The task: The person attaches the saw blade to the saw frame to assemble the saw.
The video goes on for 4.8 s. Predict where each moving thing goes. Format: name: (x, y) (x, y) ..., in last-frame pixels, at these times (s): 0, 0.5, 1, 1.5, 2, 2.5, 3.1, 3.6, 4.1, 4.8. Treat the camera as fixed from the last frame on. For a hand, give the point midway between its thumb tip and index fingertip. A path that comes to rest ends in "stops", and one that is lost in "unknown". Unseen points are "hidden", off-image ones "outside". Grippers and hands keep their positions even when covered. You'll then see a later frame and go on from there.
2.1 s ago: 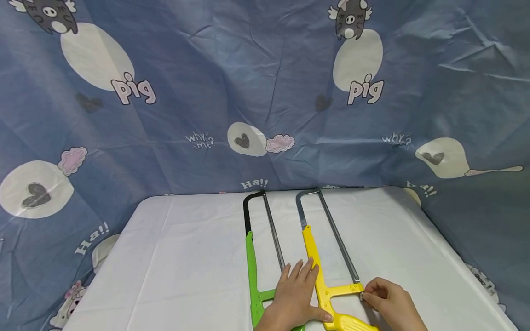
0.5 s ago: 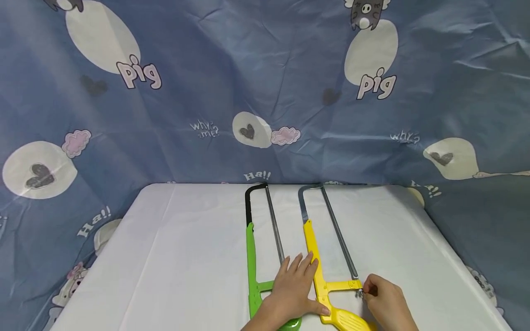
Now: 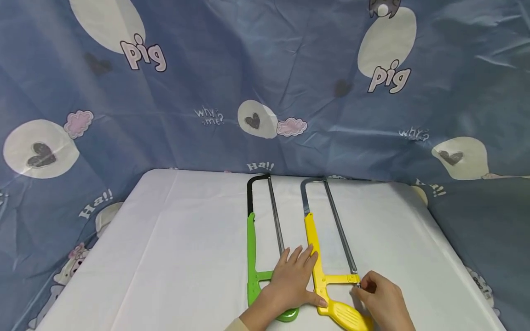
right hand: (350, 291) (353, 288) (355, 285) (357, 284) (360, 284) (359, 285) (354, 285) (350, 289) (350, 287) (354, 285)

